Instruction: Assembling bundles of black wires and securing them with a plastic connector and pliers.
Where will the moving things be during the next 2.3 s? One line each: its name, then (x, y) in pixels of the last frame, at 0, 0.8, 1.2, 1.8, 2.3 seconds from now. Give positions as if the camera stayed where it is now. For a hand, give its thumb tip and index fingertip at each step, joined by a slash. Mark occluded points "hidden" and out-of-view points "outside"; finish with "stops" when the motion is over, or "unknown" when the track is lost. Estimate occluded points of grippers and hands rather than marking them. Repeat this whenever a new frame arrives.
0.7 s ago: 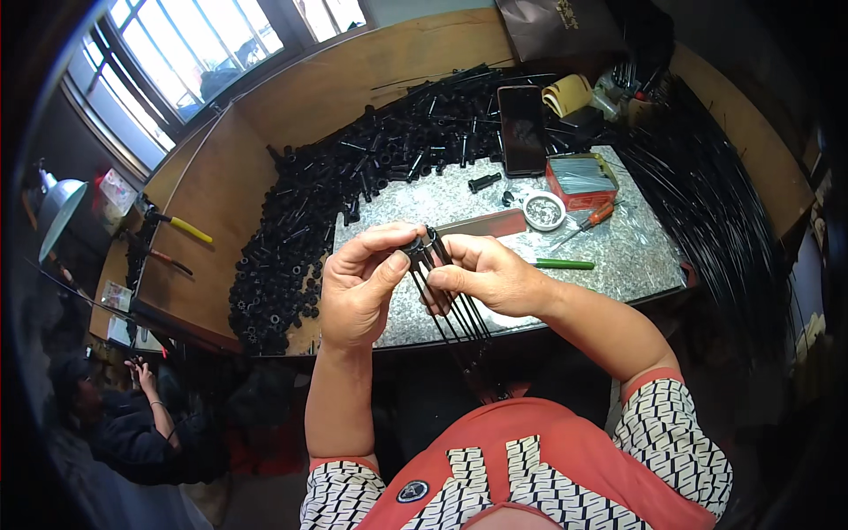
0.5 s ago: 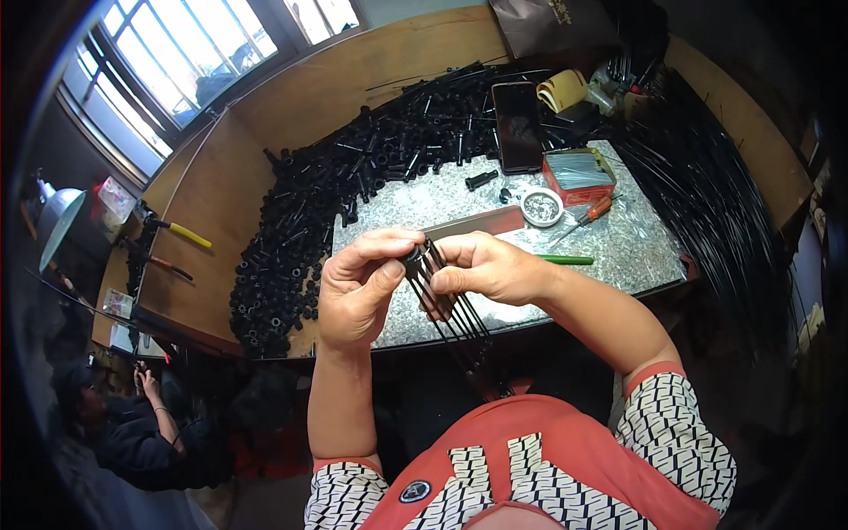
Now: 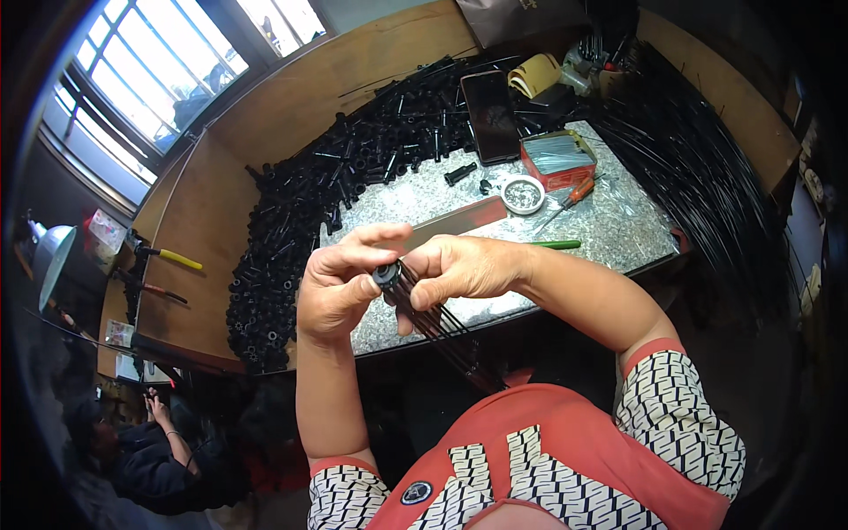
bundle of black wires with plastic connector: (424, 313) (397, 300) (388, 308) (415, 312) (435, 327)
left hand: (377, 287)/(388, 245) (360, 268)/(356, 242) (357, 265)/(353, 255) (396, 278)/(393, 271) (442, 315)/(441, 310)
right hand: (404, 297)/(399, 309) (382, 300)/(402, 287) (405, 313)/(426, 285) (501, 272)/(519, 255) (504, 278)/(518, 265)

